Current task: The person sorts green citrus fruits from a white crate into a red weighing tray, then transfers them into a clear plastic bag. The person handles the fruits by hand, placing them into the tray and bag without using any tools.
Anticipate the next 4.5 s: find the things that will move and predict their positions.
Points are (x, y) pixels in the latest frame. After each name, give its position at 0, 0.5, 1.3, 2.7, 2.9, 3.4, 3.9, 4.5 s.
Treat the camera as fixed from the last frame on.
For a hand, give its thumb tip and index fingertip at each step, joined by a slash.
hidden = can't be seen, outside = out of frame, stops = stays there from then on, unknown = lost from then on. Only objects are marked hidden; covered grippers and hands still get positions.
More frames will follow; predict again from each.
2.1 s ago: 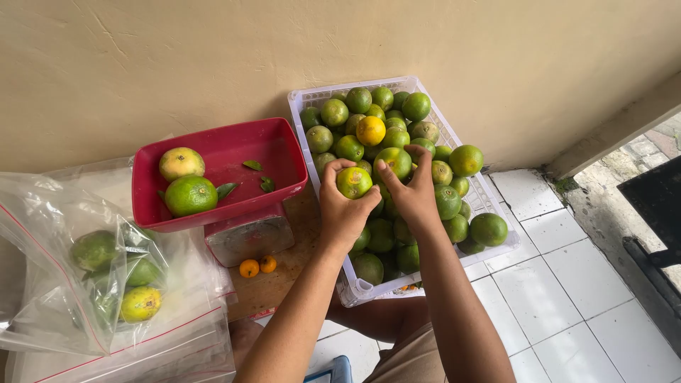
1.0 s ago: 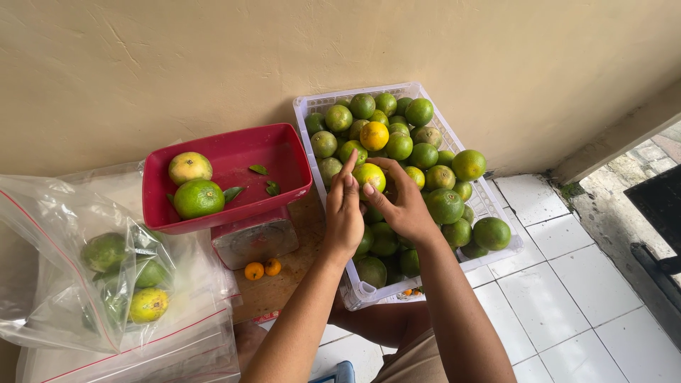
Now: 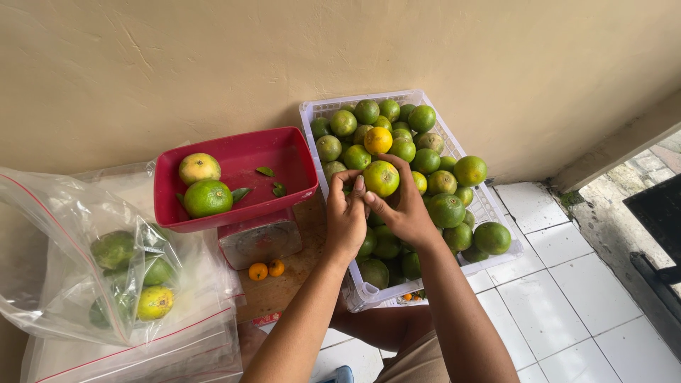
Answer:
yellow-green citrus fruit: (381, 178) (380, 174) (273, 158) (246, 162) (243, 162) stops
left hand: (359, 181)/(365, 172) (362, 185)/(364, 177) (224, 202)/(216, 179) (204, 193)/(196, 172) (201, 191)/(196, 169) (284, 182)/(293, 161) (364, 188)/(368, 164) (344, 186)/(339, 164)
right hand: (369, 192)/(381, 151) (373, 188)/(390, 156) (256, 188)/(261, 141) (243, 182)/(236, 145) (239, 169)/(236, 140) (303, 143)/(309, 127) (378, 173)/(389, 152) (369, 190)/(389, 169)

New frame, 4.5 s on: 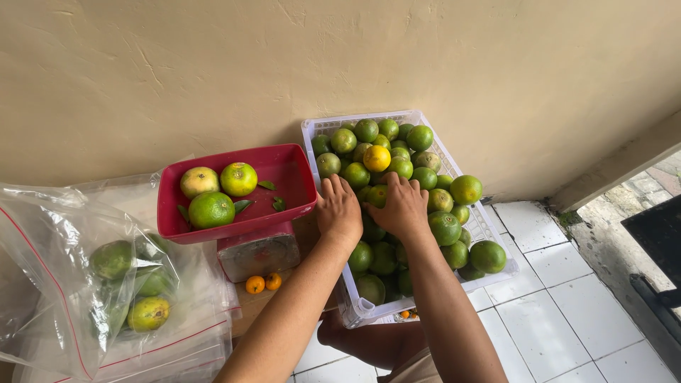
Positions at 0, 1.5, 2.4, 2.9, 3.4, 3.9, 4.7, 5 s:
green citrus fruit with yellow patch: (380, 197) (407, 173) (395, 170) (396, 172) (388, 175) stops
pale mottled green citrus fruit: hidden (364, 176) (355, 179) (355, 180) (351, 178) (354, 180) (353, 180) (357, 189)
left hand: (342, 201)/(337, 180) (384, 180)/(359, 160) (352, 162)/(349, 163) (347, 164)/(354, 156) (332, 162)/(346, 156) (351, 164)/(341, 169) (355, 164)/(355, 160) (373, 172)/(367, 168)
right hand: (367, 206)/(387, 186) (402, 163)/(423, 160) (390, 164)/(399, 153) (391, 167)/(404, 158) (388, 167)/(396, 159) (387, 168)/(391, 157) (394, 170)/(392, 158) (384, 173)/(392, 159)

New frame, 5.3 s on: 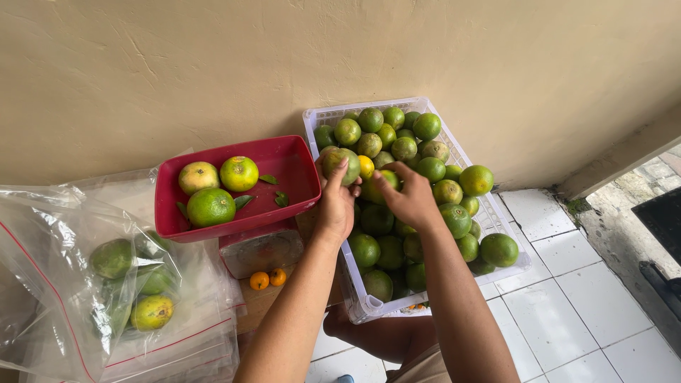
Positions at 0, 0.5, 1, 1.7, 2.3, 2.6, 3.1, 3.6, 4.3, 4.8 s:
pale mottled green citrus fruit: (340, 166) (351, 166) (356, 170) (385, 184) (387, 182) (387, 181) (388, 180) (405, 163) hidden hidden
light green citrus fruit: hidden (391, 178) (391, 167) (412, 158) (392, 167) (374, 172) (360, 171) (360, 174) (369, 168) (380, 170)
left hand: (345, 156)/(333, 149) (363, 160)/(339, 154) (354, 161)/(357, 149) (404, 195)/(394, 169) (399, 190)/(374, 157) (397, 179)/(369, 154) (351, 164)/(360, 160) (337, 166)/(363, 160) (382, 181)/(375, 160) (379, 221)/(374, 191)
right hand: (375, 176)/(380, 172) (385, 188)/(393, 167) (379, 181)/(394, 148) (402, 155)/(414, 139) (383, 164)/(397, 156) (408, 164)/(390, 157) (377, 197)/(385, 168) (424, 148)/(413, 143) (388, 166)/(379, 153) (370, 184)/(384, 152)

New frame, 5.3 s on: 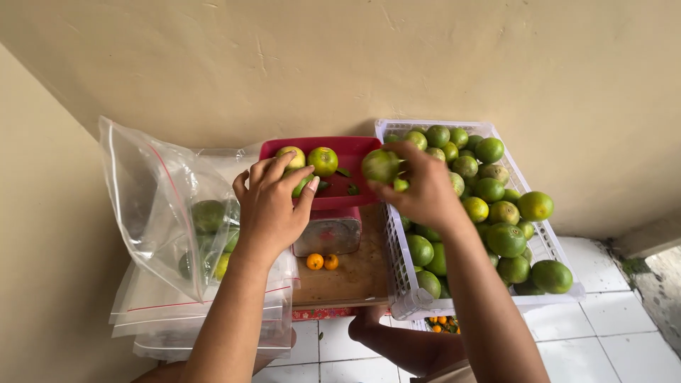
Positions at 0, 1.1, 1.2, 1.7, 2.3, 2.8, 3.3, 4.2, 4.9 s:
light green citrus fruit: (380, 166) (325, 180) (324, 179) (324, 180) stops
dark green citrus fruit: hidden hidden hidden hidden hidden hidden (444, 231) (447, 198) (437, 192)
left hand: (315, 184)/(312, 172) (289, 182)/(288, 171) (289, 182)/(288, 171) (303, 181)/(294, 168) (432, 232)/(442, 220) (426, 268)/(428, 243) (455, 241)/(443, 220) (461, 185)/(453, 196) (434, 179)/(433, 180)
right hand: (373, 187)/(383, 146) (319, 191)/(323, 163) (318, 189)/(327, 161) (319, 176)/(329, 158) (427, 182)/(433, 172) (439, 228)/(445, 213) (444, 236)/(443, 213) (526, 197)/(484, 196) (498, 191)/(475, 199)

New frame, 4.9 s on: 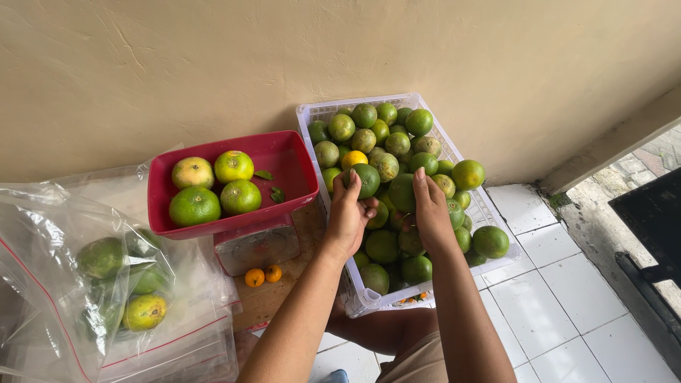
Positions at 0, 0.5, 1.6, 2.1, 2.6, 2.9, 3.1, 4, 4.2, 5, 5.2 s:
left hand: (355, 168)/(356, 168) (358, 164)/(361, 167) (379, 173)/(362, 174) (362, 166)/(362, 167) (348, 165)/(355, 159) (345, 165)/(358, 155) (333, 166)/(355, 151) (345, 167)/(347, 153) (347, 169)/(349, 151) (371, 173)/(351, 152) (377, 173)/(368, 159)
right hand: (421, 168)/(403, 179) (409, 174)/(414, 162) (395, 187)/(414, 166) (406, 185)/(421, 167) (447, 170)/(415, 159) (446, 169)/(416, 155) (416, 172)/(407, 163) (393, 227)/(373, 199) (387, 225)/(375, 192) (434, 171)/(407, 163) (414, 174)/(407, 166)

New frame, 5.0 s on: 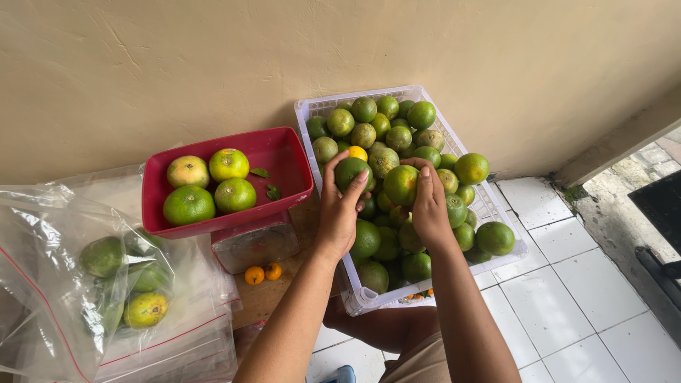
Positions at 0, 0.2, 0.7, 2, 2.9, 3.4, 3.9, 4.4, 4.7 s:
dark green citrus fruit: (352, 176) (361, 181) (362, 184) (371, 211) (371, 211) (375, 189) (411, 180) (386, 184) (373, 208)
green citrus fruit with yellow patch: (402, 184) (403, 185) (402, 180) (391, 186) (350, 178) (343, 178) (354, 185) (349, 179) (361, 177)
left hand: (365, 171)/(346, 150) (371, 171)/(363, 157) (348, 164)/(365, 160) (411, 203)/(389, 164) (351, 167)/(343, 154) (321, 164)/(336, 155) (329, 163)/(353, 159) (345, 166)/(344, 160) (359, 169)/(359, 153)
right hand: (432, 167)/(405, 160) (411, 171)/(405, 163) (427, 166)/(405, 159) (415, 172)/(392, 156) (376, 214)/(375, 205) (366, 196)/(370, 174) (430, 160)/(414, 153) (374, 185)/(392, 166) (389, 176)/(381, 168)

